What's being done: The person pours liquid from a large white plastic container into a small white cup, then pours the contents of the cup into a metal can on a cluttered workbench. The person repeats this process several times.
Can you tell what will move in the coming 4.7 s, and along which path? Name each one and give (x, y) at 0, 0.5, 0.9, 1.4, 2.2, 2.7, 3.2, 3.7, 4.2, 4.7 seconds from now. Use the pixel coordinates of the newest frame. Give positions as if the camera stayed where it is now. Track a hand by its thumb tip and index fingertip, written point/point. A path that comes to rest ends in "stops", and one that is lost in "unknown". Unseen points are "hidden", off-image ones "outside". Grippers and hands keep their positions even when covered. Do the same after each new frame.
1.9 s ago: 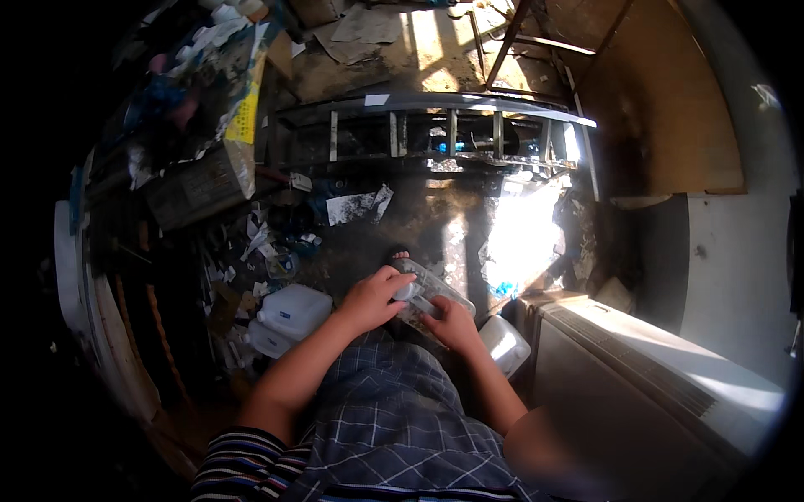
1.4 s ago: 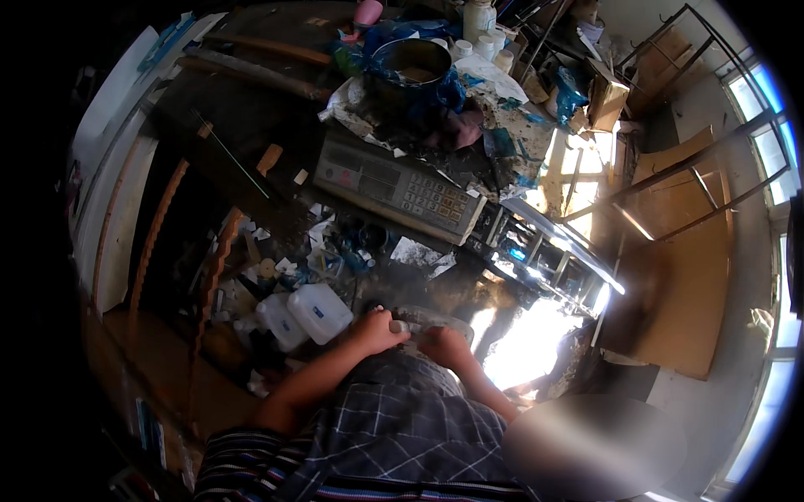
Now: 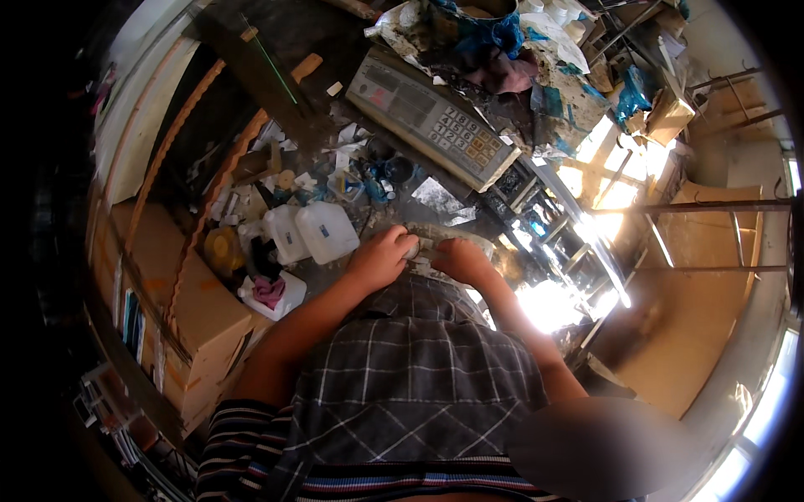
large stained white plastic jug: (446, 248) (445, 253) (448, 256) (455, 263) (473, 282) (489, 285) (489, 284) (488, 283) (494, 284) (472, 278)
small white cup-like cap: (410, 246) (407, 246) (394, 235) (393, 227) (429, 233) (437, 237) (441, 238) (441, 238) (442, 238) (437, 234)
left hand: (413, 263)/(410, 244) (417, 253)/(406, 235) (404, 246)/(396, 232) (400, 241)/(394, 213) (427, 244)/(432, 221) (435, 250)/(439, 225) stops
right hand: (434, 267)/(440, 257) (435, 271)/(442, 260) (439, 272)/(443, 252) (460, 265)/(452, 236) (463, 251)/(458, 240) (472, 254)/(466, 249) (475, 253)/(469, 250) (473, 251)/(468, 248) (478, 254)/(470, 249) (472, 250)/(468, 245)

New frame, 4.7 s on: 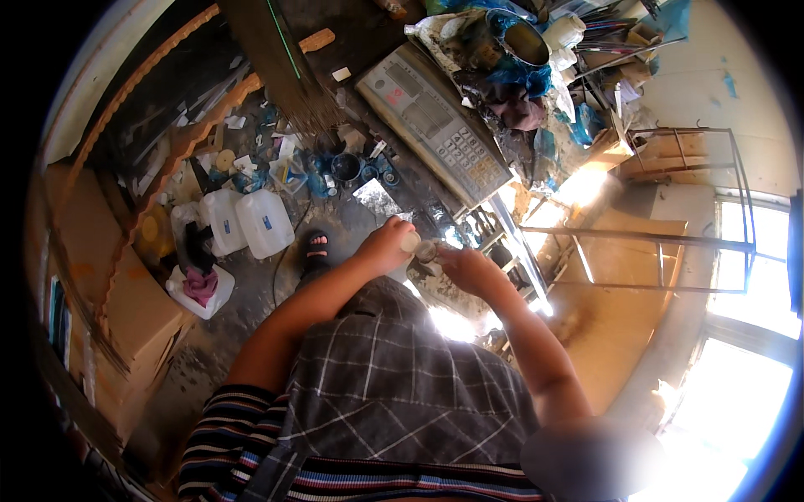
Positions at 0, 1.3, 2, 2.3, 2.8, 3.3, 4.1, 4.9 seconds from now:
small white cup-like cap: (410, 241) outside outside outside (383, 209) (411, 234) (417, 236) (417, 236)
left hand: (409, 254)/(413, 231) (495, 2)/outside (516, 23)/(528, 29) outside (383, 222)/(386, 195) (405, 244)/(414, 221) (412, 249)/(420, 227) (411, 248)/(421, 227)
right hand: (450, 261)/(442, 255) (435, 294)/(445, 283) (429, 294)/(442, 277) (439, 289)/(449, 269) (454, 274)/(452, 253) (446, 255)/(438, 240) (449, 255)/(448, 256) (450, 255)/(451, 257)

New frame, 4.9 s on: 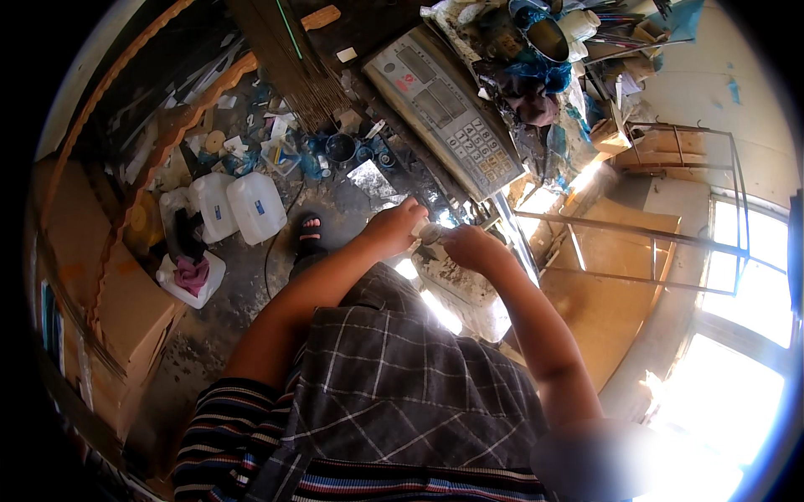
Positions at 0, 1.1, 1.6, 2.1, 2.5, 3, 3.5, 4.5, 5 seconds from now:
large stained white plastic jug: (460, 284) (457, 285) (442, 262) (430, 266) (428, 272) (434, 273) (433, 278) (454, 272) (458, 279)
small white cup-like cap: (420, 226) (421, 228) (402, 205) (363, 46) outside (537, 15) (576, 4) (411, 219) (416, 224)
left hand: (413, 239)/(423, 217) (416, 239)/(424, 218) (401, 218)/(406, 192) (364, 69)/(366, 38) outside (523, 11)/(543, 9) (563, 3)/(588, 2) (405, 229)/(414, 206) (413, 235)/(420, 210)
right hand: (451, 246)/(452, 247) (450, 248)/(443, 244) (448, 260)/(449, 236) (436, 266)/(440, 245) (434, 272)/(440, 253) (440, 277)/(448, 258) (437, 280)/(443, 261) (460, 249)/(453, 233) (453, 242)/(443, 238)

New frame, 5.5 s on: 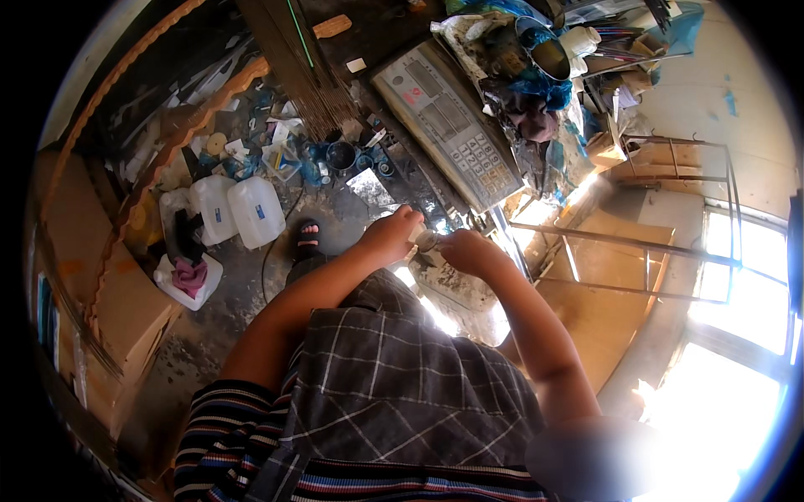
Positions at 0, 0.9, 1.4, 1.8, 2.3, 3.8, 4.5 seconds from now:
large stained white plastic jug: (457, 286) (454, 285) (440, 278) (428, 269) (424, 286) (418, 298) (422, 295)
small white cup-like cap: (416, 232) (416, 233) (410, 229) (390, 203) (402, 27) hidden (488, 21)
left hand: (411, 245)/(419, 221) (410, 244)/(419, 221) (406, 241)/(412, 219) (389, 219)/(394, 191) (397, 42)/(406, 19) (541, 34)/(553, 44) (486, 47)/(495, 10)
right hand: (447, 253)/(438, 248) (447, 252)/(438, 249) (445, 268)/(443, 245) (423, 273)/(451, 249) (417, 291)/(432, 287) (409, 298)/(423, 290) (415, 294)/(429, 282)

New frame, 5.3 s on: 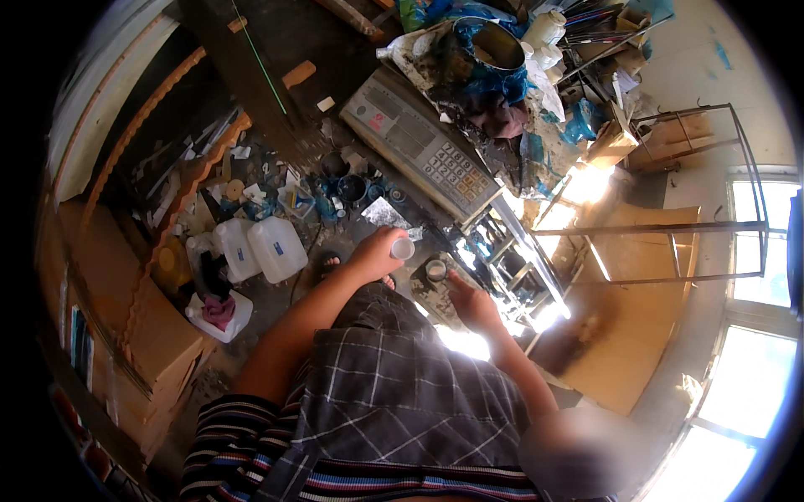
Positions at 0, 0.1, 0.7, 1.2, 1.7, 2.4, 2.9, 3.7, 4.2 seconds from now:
large stained white plastic jug: (443, 295) (443, 292) (449, 295) (456, 300) (460, 303) (461, 303) (452, 300) (448, 303) (444, 321)
small white cup-like cap: (402, 248) (404, 245) (410, 248) (415, 252) (417, 255) (418, 256) (415, 253) (343, 103) (448, 3)
left hand: (401, 260)/(404, 236) (403, 257)/(406, 235) (406, 260)/(412, 238) (409, 265)/(417, 243) (411, 266)/(420, 246) (413, 268)/(420, 247) (413, 264)/(418, 244) (346, 122)/(349, 96) (449, 15)/outside
right hand: (452, 295)/(452, 272) (454, 285)/(448, 264) (443, 265)/(437, 258) (442, 267)/(441, 263) (445, 270)/(443, 265) (446, 271)/(443, 263) (447, 278)/(443, 263) (443, 302)/(451, 304) (436, 312)/(441, 315)

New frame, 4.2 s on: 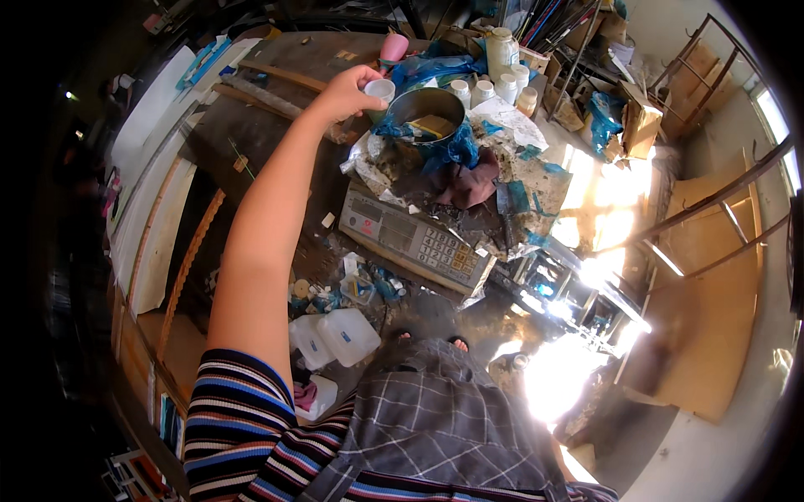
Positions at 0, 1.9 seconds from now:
small white cup-like cap: (379, 93) (422, 100)
left hand: (384, 106)/(382, 85) (413, 113)/(425, 90)

